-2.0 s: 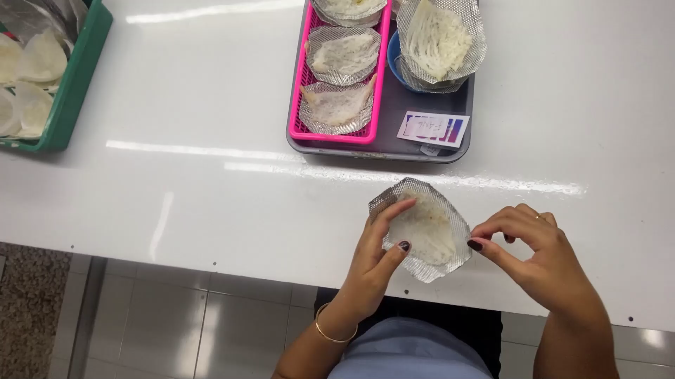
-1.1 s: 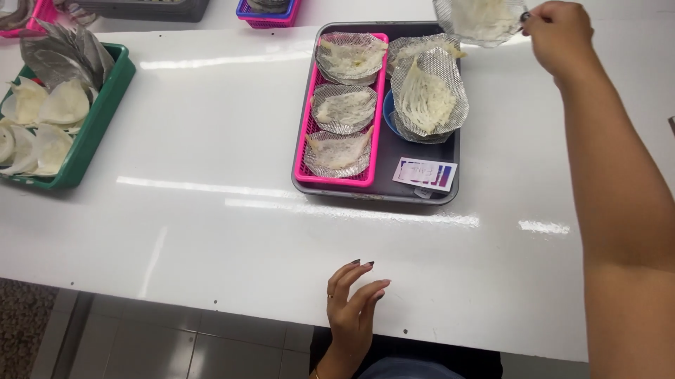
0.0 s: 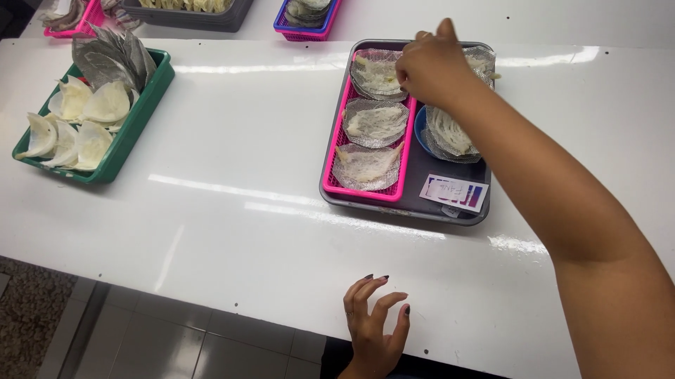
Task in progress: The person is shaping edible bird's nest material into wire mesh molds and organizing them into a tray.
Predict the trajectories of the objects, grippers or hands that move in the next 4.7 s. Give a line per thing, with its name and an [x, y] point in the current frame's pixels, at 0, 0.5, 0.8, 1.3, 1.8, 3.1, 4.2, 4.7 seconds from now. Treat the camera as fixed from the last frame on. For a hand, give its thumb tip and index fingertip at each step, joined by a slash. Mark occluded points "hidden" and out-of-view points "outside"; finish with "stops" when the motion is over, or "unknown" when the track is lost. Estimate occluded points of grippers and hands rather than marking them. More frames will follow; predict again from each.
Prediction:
wire mesh mold with yellow-spotted bird's nest: [376, 74] [368, 71] [364, 46] [436, 268] [460, 296] [453, 317] [452, 300] [450, 306]
left hand: [402, 303]/[405, 296] [398, 306]/[402, 298] [395, 307]/[396, 293] [377, 259]/[409, 219] [431, 309]/[439, 252] [421, 319]/[437, 247] [413, 291]/[444, 273] [422, 296]/[457, 265]
right hand: [407, 78]/[409, 87] [407, 84]/[408, 100] [405, 57]/[401, 69] [497, 304]/[505, 296] [529, 281]/[519, 286] [458, 259]/[456, 278] [496, 261]/[492, 266] [469, 286]/[440, 280]

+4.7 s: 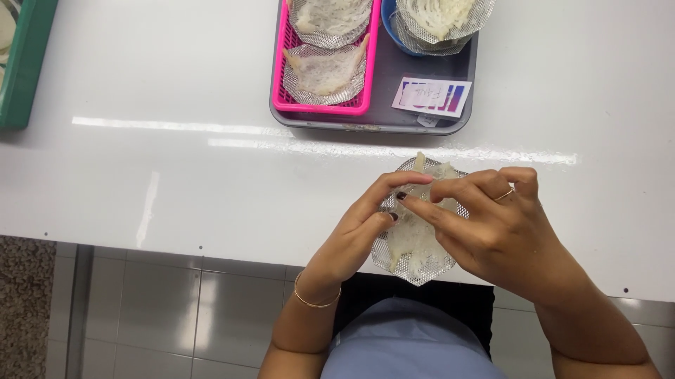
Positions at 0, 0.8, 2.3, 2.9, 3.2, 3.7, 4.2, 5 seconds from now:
wire mesh mold with yellow-spotted bird's nest: [420, 226] [420, 230] [408, 206] [414, 206] [419, 209] [412, 210] [413, 212] [393, 242]
left hand: [388, 219]/[427, 180] [390, 225]/[431, 205] [402, 226]/[410, 177] [400, 222]/[415, 178] [389, 216]/[405, 201] [386, 226]/[413, 180] [382, 227]/[415, 179] [370, 241]/[403, 213]
right hand: [441, 203]/[408, 200] [429, 160]/[431, 172] [441, 216]/[431, 223] [448, 170]/[451, 171] [441, 173]/[447, 184] [440, 206]/[444, 202] [438, 202]/[431, 206] [441, 217]/[436, 195]

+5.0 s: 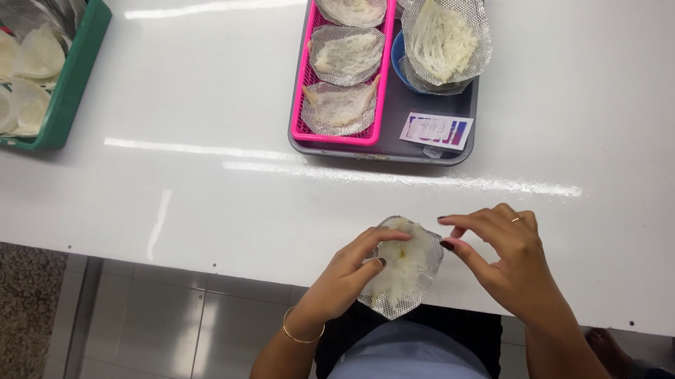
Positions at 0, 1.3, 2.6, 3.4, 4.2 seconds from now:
wire mesh mold with yellow-spotted bird's nest: [400, 266] [421, 212] [438, 202] stops
wire mesh mold with dark-flecked bird's nest: [350, 9] [350, 9] [350, 2] outside [401, 242]
left hand: [378, 264]/[409, 239] [305, 114]/[296, 136] outside outside [382, 197]/[368, 183]
right hand: [446, 244]/[441, 222] [472, 208]/[468, 203] [472, 202]/[467, 196] [475, 204]/[470, 196] [453, 245]/[435, 224]

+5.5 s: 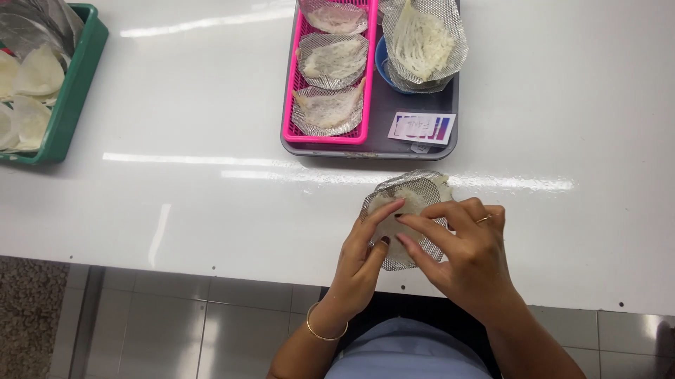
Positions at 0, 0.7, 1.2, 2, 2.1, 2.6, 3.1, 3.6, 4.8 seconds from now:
wire mesh mold with dark-flecked bird's nest: [404, 225] [410, 231] [408, 240] [404, 237] [398, 234] [402, 238] [400, 237] [400, 228] [392, 220]
left hand: [383, 241]/[399, 204] [387, 247]/[404, 204] [386, 258]/[402, 216] [381, 256]/[405, 217] [376, 254]/[397, 215] [396, 255]/[390, 227] [379, 264]/[406, 222] [375, 251]/[406, 211] [370, 247]/[395, 203]
right hand: [400, 232]/[405, 218] [419, 224]/[418, 212] [427, 216]/[420, 216] [425, 213]/[429, 218] [438, 215]/[430, 215] [422, 219]/[419, 216] [425, 235]/[422, 230] [401, 251]/[402, 246] [409, 249]/[412, 247]

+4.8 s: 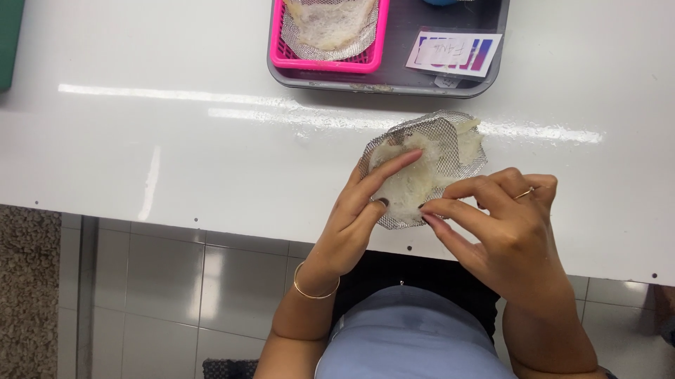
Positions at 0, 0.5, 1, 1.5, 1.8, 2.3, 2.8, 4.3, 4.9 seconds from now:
wire mesh mold with dark-flecked bird's nest: [408, 174] [407, 171] [407, 175] [411, 180] [411, 180] [404, 172] [403, 170] [409, 158] [404, 163]
left hand: [379, 206]/[415, 153] [382, 205]/[412, 152] [388, 208]/[415, 154] [387, 209]/[416, 162] [375, 210]/[418, 162] [380, 208]/[412, 151] [390, 206]/[411, 151] [399, 189]/[413, 142] [395, 196]/[409, 144]
right hand: [424, 209]/[430, 207] [424, 203]/[424, 204] [427, 175]/[437, 184] [425, 205]/[403, 201] [429, 205]/[404, 193] [424, 193]/[411, 194] [407, 212]/[409, 198] [421, 192]/[418, 196] [425, 191]/[429, 199]

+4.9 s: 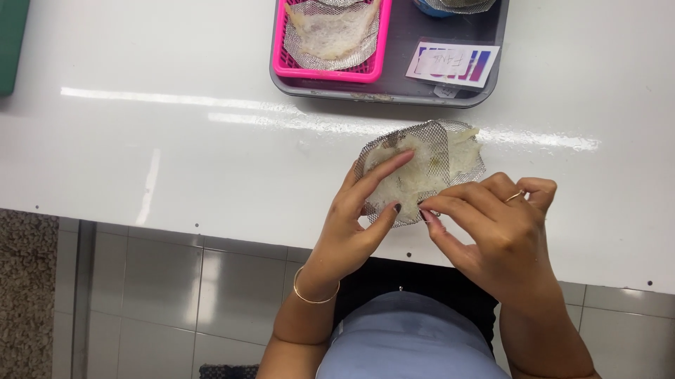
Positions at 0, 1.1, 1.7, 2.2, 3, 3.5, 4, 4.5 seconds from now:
wire mesh mold with dark-flecked bird's nest: [403, 173] [399, 179] [404, 184] [407, 198] [421, 205] [416, 209] [413, 212] [409, 211]
left hand: [394, 205]/[408, 154] [398, 200]/[403, 159] [402, 212]/[407, 167] [421, 220]/[418, 177] [411, 214]/[424, 192] [409, 203]/[422, 181] [417, 221]/[428, 179] [415, 231]/[425, 178]
right hand: [424, 200]/[428, 208] [411, 216]/[414, 213] [436, 189]/[440, 197] [454, 186]/[434, 197] [433, 210]/[433, 213] [467, 183]/[447, 195] [478, 190]/[439, 201] [467, 198]/[440, 212]

